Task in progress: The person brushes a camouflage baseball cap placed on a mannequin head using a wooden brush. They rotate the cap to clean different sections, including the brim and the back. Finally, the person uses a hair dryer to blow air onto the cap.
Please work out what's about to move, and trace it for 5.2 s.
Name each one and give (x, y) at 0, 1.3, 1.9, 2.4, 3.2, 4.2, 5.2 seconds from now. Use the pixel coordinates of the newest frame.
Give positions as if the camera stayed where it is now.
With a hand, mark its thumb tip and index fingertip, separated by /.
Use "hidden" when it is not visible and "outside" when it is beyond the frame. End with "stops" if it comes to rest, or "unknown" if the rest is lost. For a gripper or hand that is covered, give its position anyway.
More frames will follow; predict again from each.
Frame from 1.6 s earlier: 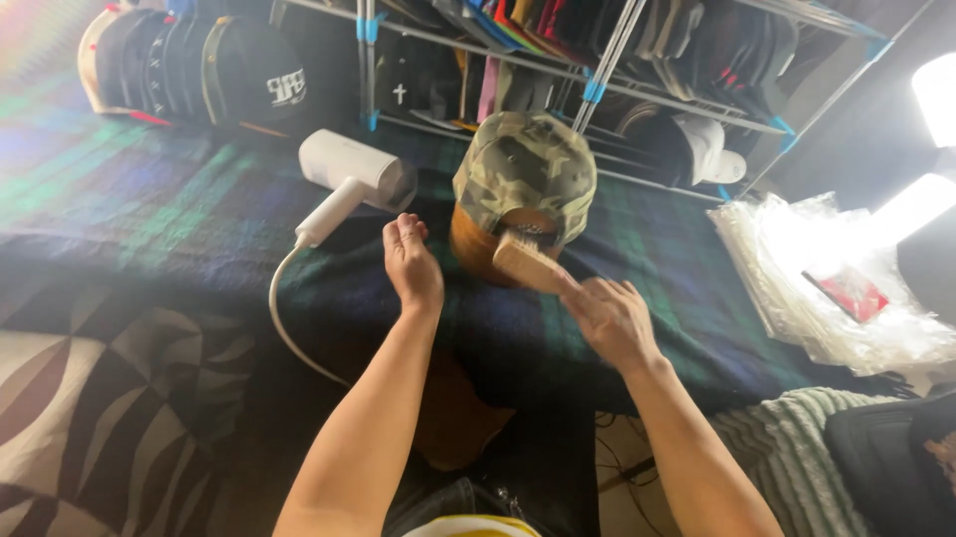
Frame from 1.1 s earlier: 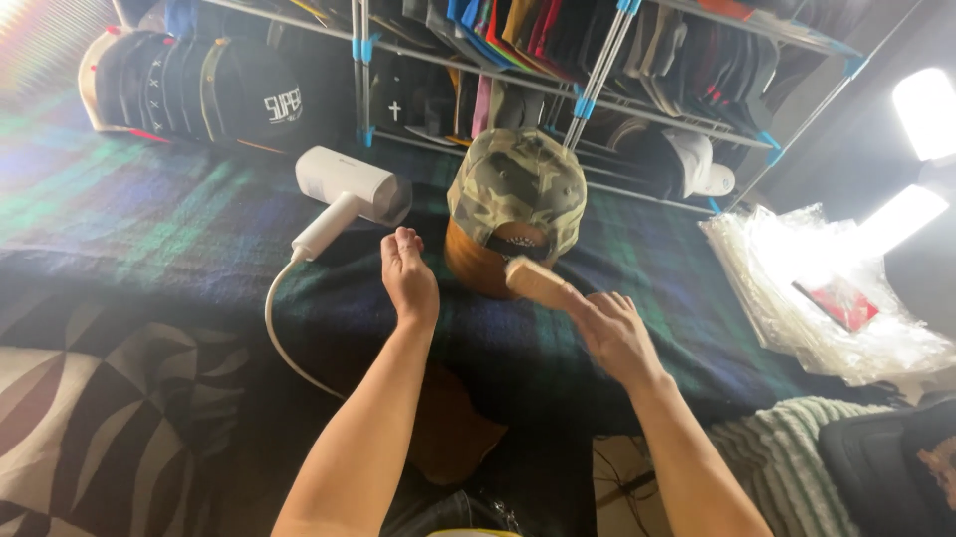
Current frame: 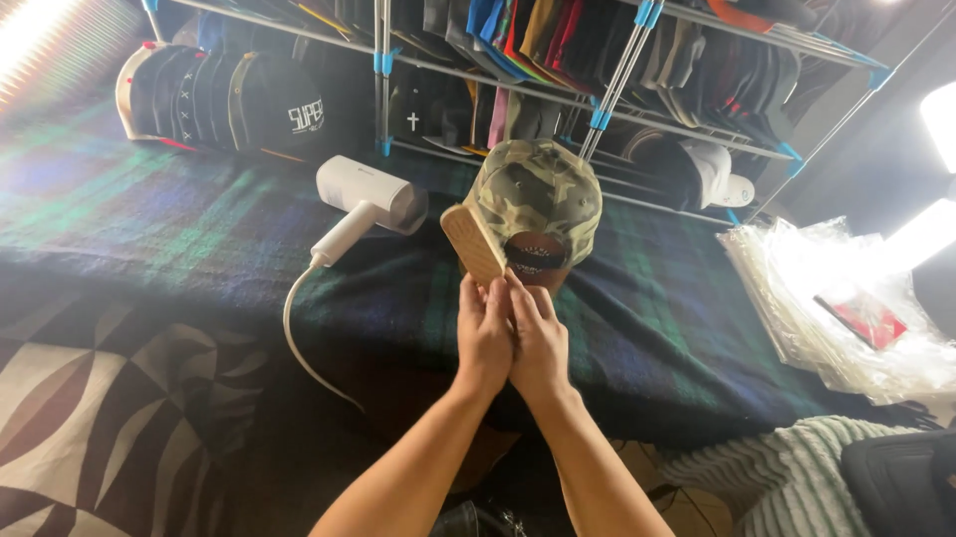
wooden brush: (485, 264) (439, 242) (517, 108) (466, 164) (450, 248) (436, 206) (460, 164)
left hand: (473, 267)/(481, 261) (455, 240)/(443, 252) (506, 133)/(499, 131) (467, 193)/(451, 172) (458, 258)/(436, 243) (446, 212)/(423, 212) (450, 186)/(442, 158)
right hand: (494, 313)/(506, 283) (587, 242)/(598, 233) (583, 240)/(591, 233) (584, 244)/(591, 236) (587, 244)/(594, 236) (586, 242)/(592, 237) (580, 244)/(588, 240)

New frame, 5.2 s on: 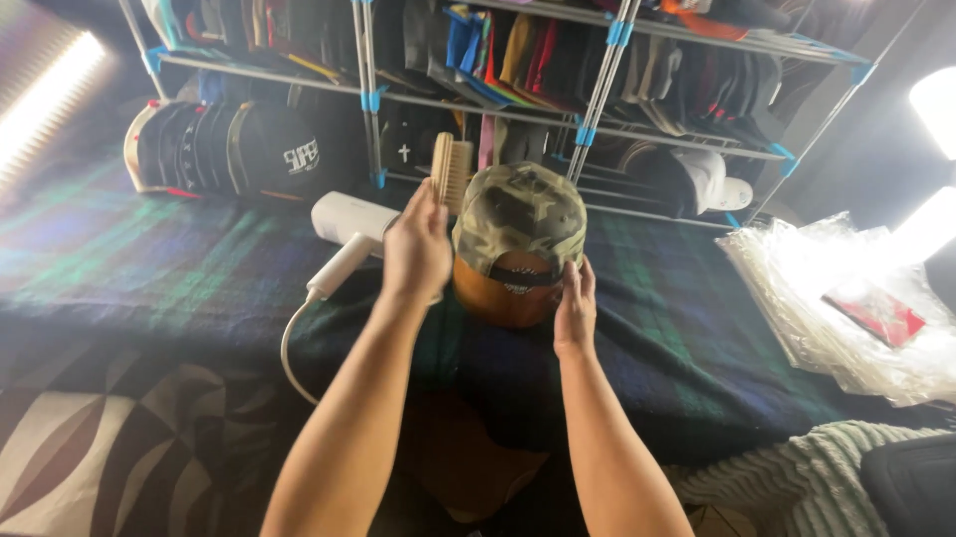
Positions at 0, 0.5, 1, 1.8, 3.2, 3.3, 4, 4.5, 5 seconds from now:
wooden brush: (444, 191) (431, 253) (444, 257) (456, 209) (456, 237) (482, 195) (600, 219) (586, 309) (592, 191)
left hand: (435, 214)/(427, 187) (443, 234)/(455, 259) (457, 248)/(457, 243) (435, 215)/(440, 201) (497, 301)/(466, 259) (495, 299)/(471, 258) stops
right hand: (574, 260)/(584, 255) (588, 239)/(542, 248) (585, 248)/(563, 241) (585, 255)/(567, 242) (473, 248)/(478, 250) (512, 196)/(498, 199) (606, 245)/(606, 224) (571, 345)/(595, 310) (609, 209)/(601, 202)

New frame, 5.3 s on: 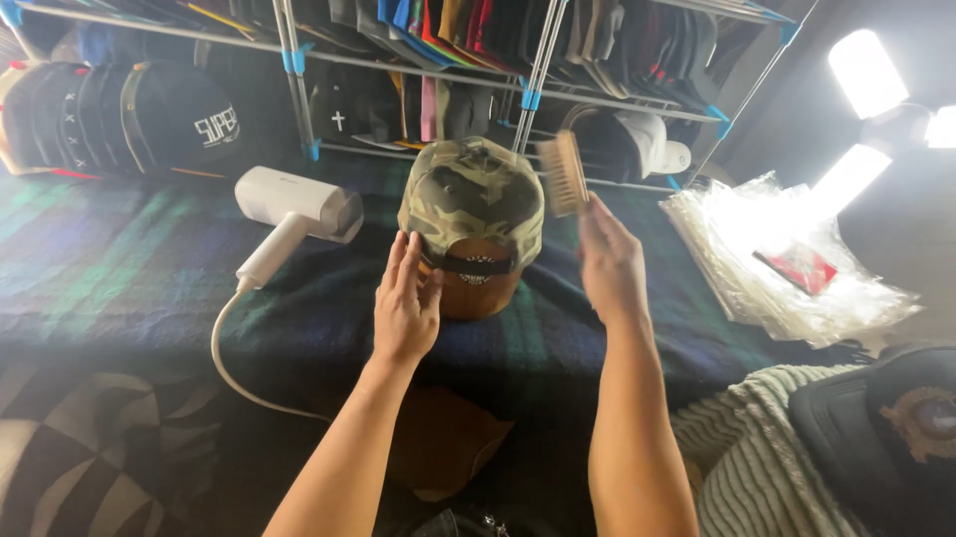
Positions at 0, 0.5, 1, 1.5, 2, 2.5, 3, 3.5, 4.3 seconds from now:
wooden brush: (575, 197) (563, 230) (562, 271) (561, 167) (637, 232) (612, 274) stops
white hair dryer: (294, 216) (294, 216) (294, 216) (294, 216) (294, 216) (296, 218) (284, 189) (201, 192) (285, 127)
left hand: (439, 272)/(415, 234) (439, 273)/(415, 237) (439, 272)/(414, 235) (442, 274)/(418, 236) (444, 273)/(421, 231) (302, 241)/(279, 227) (296, 229)/(277, 228) (249, 221)/(240, 216) (310, 164)/(308, 172)
right hand: (588, 214)/(584, 197) (551, 269)/(552, 237) (557, 290)/(563, 265) (565, 186)/(572, 161) (638, 247)/(647, 232) (614, 288)/(620, 284) (614, 285)/(621, 282) (619, 283)/(622, 280) (559, 206)/(555, 196)

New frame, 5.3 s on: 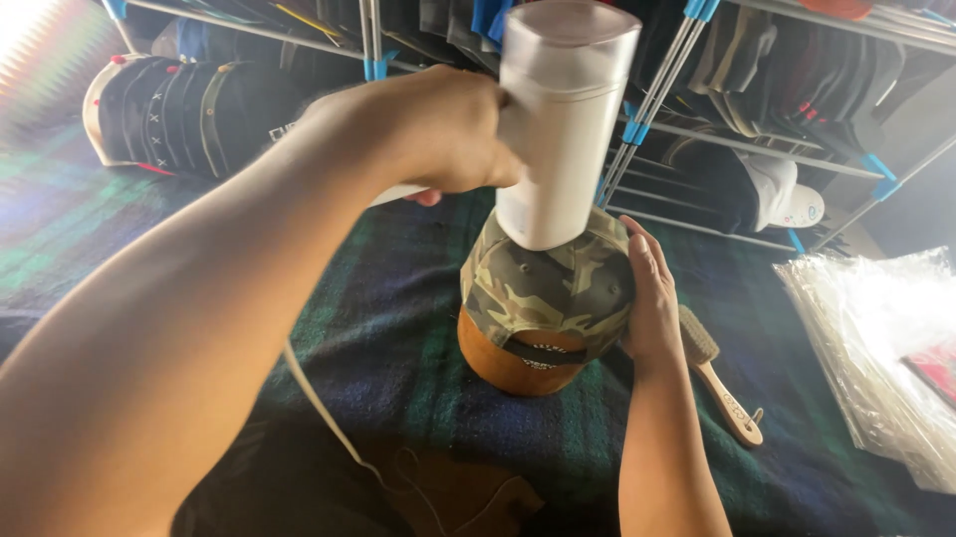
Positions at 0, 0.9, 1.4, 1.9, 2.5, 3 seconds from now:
white hair dryer: (538, 142) (458, 162) (411, 359) (389, 238) (429, 196) (455, 120)
left hand: (517, 173)/(476, 161) (453, 219)/(445, 188) (436, 375)/(411, 367) (402, 275)/(390, 276) (431, 219)/(418, 232) (440, 179)/(428, 144)
right hand: (635, 236)/(619, 214) (637, 238)/(621, 218) (645, 238)/(624, 216) (647, 242)/(626, 219) (652, 245)/(630, 219) (651, 249)/(625, 221)

